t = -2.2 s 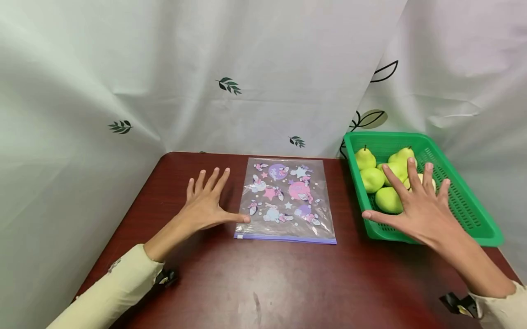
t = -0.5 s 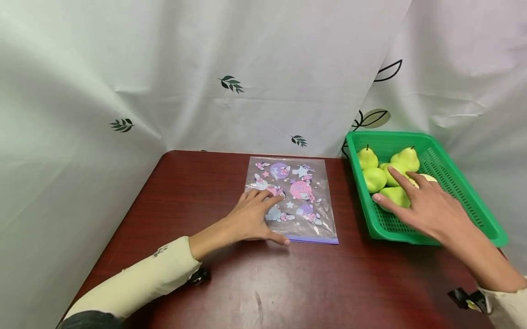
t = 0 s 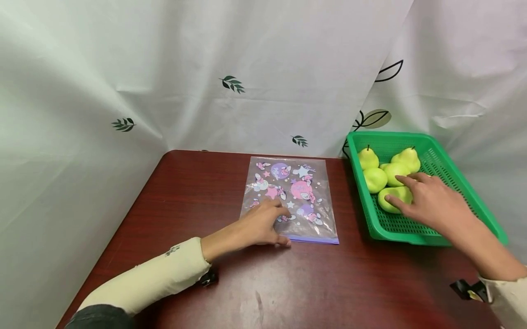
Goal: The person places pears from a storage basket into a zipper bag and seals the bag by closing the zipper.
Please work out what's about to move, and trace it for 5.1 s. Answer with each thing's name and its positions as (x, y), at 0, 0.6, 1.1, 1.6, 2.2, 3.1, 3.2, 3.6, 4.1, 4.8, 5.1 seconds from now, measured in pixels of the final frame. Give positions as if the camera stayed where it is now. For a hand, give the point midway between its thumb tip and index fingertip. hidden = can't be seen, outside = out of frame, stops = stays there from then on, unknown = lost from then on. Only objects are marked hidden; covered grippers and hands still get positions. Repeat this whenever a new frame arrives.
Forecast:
clear printed zipper bag: (288, 199) (288, 199) (289, 199) (289, 199) (280, 201) (258, 215) (257, 215) (256, 216) (262, 209) (276, 201) hidden
green pear: (394, 199) (394, 199) (394, 199) (394, 199) (396, 201) (404, 198) (405, 194) (403, 184) (404, 178) (382, 160) hidden
left hand: (288, 234) (286, 240) (284, 238) (281, 237) (276, 236) (280, 239) (284, 238) (288, 223) (289, 195) (293, 173) unknown
right hand: (394, 188) (401, 192) (410, 192) (410, 196) (407, 199) (414, 195) (414, 191) (416, 181) (416, 174) (394, 163) unknown

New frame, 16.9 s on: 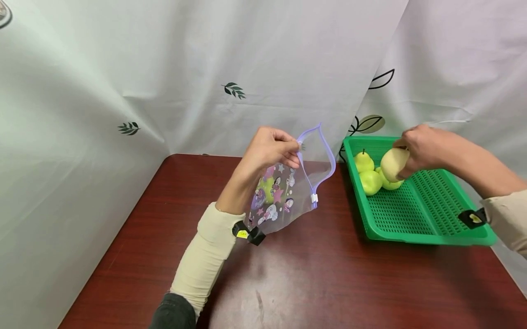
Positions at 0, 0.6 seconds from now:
pale yellow pear: (396, 164) (386, 155)
right hand: (399, 166) (388, 156)

